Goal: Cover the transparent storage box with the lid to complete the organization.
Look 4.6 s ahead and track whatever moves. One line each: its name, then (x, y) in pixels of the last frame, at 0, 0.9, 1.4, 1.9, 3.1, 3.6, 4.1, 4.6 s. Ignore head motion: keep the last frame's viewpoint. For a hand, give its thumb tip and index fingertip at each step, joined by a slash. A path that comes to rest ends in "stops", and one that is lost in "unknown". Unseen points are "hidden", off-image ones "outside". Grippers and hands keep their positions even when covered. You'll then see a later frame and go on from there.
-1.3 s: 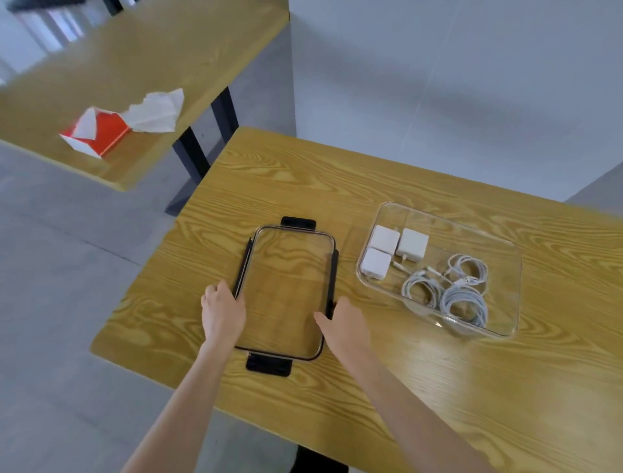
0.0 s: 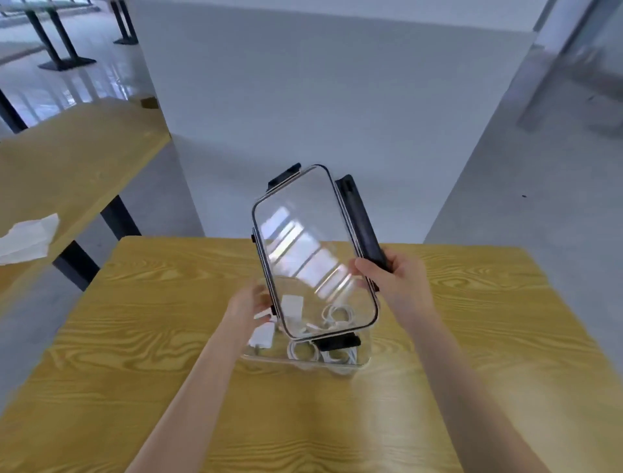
clear lid with black latches: (314, 254) (317, 283) (310, 310) (305, 316) (307, 318) stops
left hand: (255, 282)/(272, 289) (263, 301)/(265, 291) (254, 325)/(243, 312) (237, 314)/(234, 337) (250, 313)/(258, 318) (246, 315)/(252, 328) (311, 372)/(312, 317) (304, 380)/(309, 338)
right hand: (355, 259)/(354, 258) (383, 291)/(388, 285) (375, 322)/(375, 319) (366, 324)/(369, 322) (365, 321)/(366, 320) (370, 320)/(373, 317) (325, 283)/(324, 268) (320, 279)/(319, 273)

